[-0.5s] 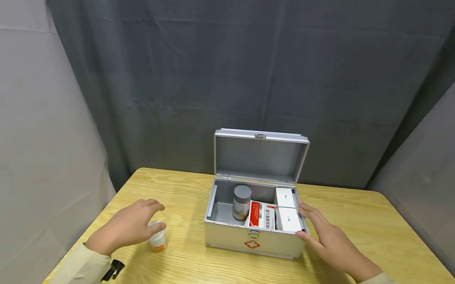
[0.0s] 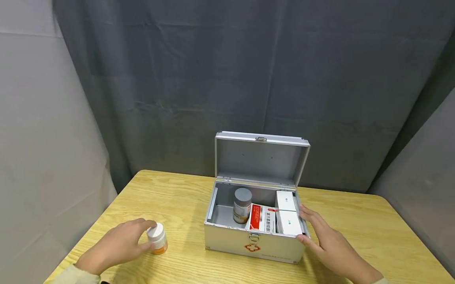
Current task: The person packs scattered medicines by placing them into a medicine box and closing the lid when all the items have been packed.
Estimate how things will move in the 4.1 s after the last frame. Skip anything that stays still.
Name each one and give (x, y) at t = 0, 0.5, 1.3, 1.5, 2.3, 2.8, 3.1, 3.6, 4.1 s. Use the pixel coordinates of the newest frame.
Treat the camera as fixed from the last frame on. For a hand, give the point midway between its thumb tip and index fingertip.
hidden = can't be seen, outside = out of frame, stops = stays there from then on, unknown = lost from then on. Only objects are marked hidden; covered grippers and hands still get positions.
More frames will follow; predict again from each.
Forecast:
white pill bottle with orange label: (158, 238) (157, 238) (157, 238) (157, 238) (164, 238) (175, 229) (185, 220) (207, 203) (231, 198)
left hand: (166, 235) (167, 232) (168, 230) (169, 230) (175, 231) (184, 222) (194, 214) (214, 200) (239, 192)

